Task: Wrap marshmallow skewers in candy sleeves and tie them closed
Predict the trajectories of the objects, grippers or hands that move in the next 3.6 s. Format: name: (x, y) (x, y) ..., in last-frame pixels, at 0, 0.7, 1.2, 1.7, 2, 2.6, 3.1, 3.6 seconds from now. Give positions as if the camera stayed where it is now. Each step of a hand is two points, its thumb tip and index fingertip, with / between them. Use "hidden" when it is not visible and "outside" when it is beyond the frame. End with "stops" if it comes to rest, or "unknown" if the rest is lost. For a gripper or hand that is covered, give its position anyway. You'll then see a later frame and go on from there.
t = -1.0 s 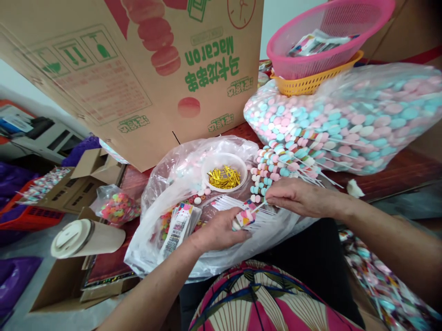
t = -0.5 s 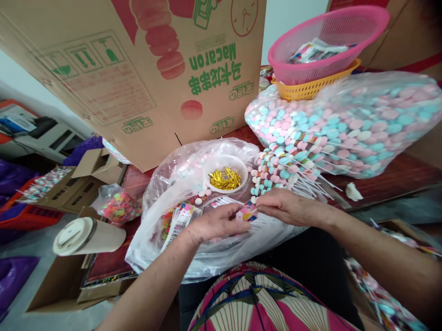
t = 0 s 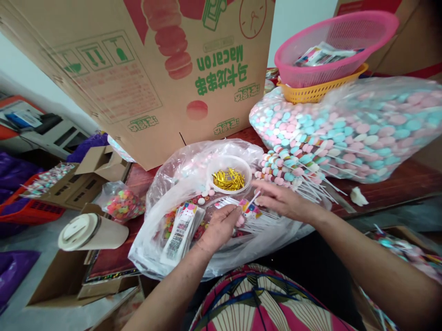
marshmallow skewer in printed sleeve: (242, 219) (229, 233) (232, 227) (197, 226) (201, 218) (212, 206) (220, 211) (231, 220)
gold twist tie: hidden hidden hidden hidden (221, 171) (218, 193) (231, 196) (232, 199)
left hand: (241, 209)/(241, 224) (240, 218)/(242, 226) (235, 235)/(232, 236) (203, 209)/(204, 215) (203, 202)/(206, 207) (213, 186)/(217, 189) (223, 192)/(225, 196) unknown
right hand: (254, 204)/(257, 211) (238, 205)/(246, 215) (240, 232)/(242, 236) unknown

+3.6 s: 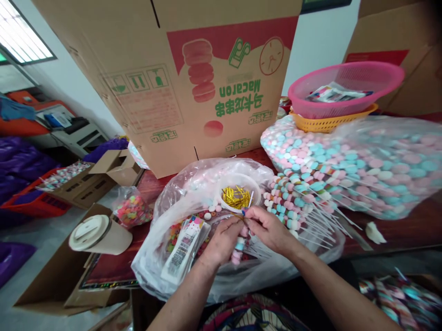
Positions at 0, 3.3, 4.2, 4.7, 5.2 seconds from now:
clear printed candy sleeve: hidden (245, 228) (248, 225) (251, 223) (227, 218)
right hand: (245, 220)/(247, 227) (314, 266)/(313, 272) (260, 235)/(266, 244) (275, 202)/(281, 216) (312, 197)/(304, 195)

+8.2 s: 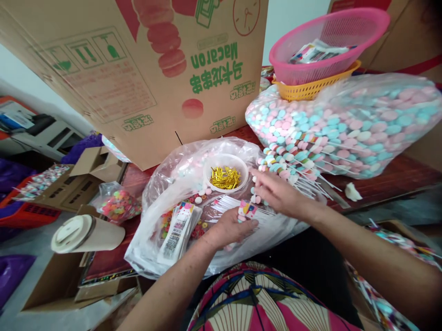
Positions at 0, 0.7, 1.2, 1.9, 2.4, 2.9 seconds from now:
pastel marshmallow skewer: (242, 219) (224, 233) (230, 227) (198, 218) (209, 202) (217, 211)
clear printed candy sleeve: (242, 219) (224, 233) (230, 227) (198, 218) (209, 202) (217, 211)
gold twist tie: hidden hidden hidden (217, 172) (212, 189) (213, 197)
left hand: (256, 222)/(252, 224) (233, 214)/(236, 223) (229, 232)/(228, 234) (199, 196)/(200, 200) (209, 185)/(209, 188) (221, 193)/(220, 192)
right hand: (255, 191)/(244, 177) (239, 200)/(237, 203) (236, 232)/(238, 241) (216, 170)/(218, 175) (216, 189)/(217, 190) (221, 196)/(214, 197)

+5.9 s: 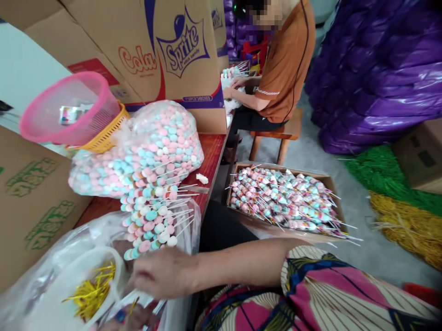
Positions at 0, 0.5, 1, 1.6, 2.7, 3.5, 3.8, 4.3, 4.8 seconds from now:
bunch of white sticks: (167, 290) (167, 290) (167, 290) (154, 286) (156, 283) stops

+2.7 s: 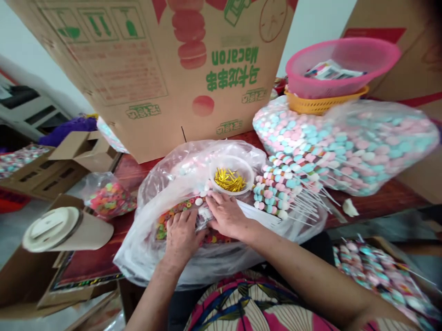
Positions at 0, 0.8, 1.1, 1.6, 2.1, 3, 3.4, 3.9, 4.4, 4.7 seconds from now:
thick stack of printed candy sleeves: (202, 218) (202, 218) (201, 221) (179, 199) (131, 222) stops
thin stack of printed candy sleeves: hidden hidden (202, 222) (228, 232) (226, 232) (238, 229) (239, 225) stops
left hand: (202, 228)/(197, 212) (203, 232)/(195, 209) (203, 235)/(195, 212) (179, 218)/(159, 201) (163, 214)/(152, 205) (234, 215)/(237, 216) (237, 208)/(239, 209) (254, 218)/(247, 218) (238, 216)/(239, 223) (227, 215)/(232, 215)
right hand: (209, 223)/(207, 205) (213, 226)/(207, 224) (226, 215)/(215, 213) (249, 222)/(251, 218) (245, 221)/(243, 220) (249, 216)/(245, 206) (245, 211)/(243, 213) (255, 208)/(262, 221) (265, 193)/(271, 205) (290, 194)/(285, 195)

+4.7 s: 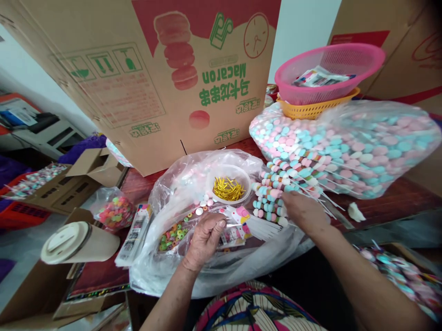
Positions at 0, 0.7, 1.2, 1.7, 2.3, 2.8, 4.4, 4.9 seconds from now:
clear printed candy sleeve: (229, 218) (237, 228) (246, 226) (251, 236) (251, 234) (257, 233) (254, 236) (247, 237)
pastel marshmallow skewer: (269, 193) (271, 227) (269, 223) (269, 230) (267, 228) (268, 229) (267, 238) (265, 241)
left hand: (223, 224)/(228, 224) (232, 225)/(233, 231) (256, 243)/(256, 219) (270, 262)/(264, 253) (269, 255)/(258, 238) (269, 249)/(259, 234) (266, 249)/(256, 238) (258, 261)/(252, 243)
right hand: (289, 200)/(284, 201) (309, 226)/(290, 224) (297, 224)/(285, 225) (303, 220)/(282, 218) (302, 226)/(283, 225) unknown

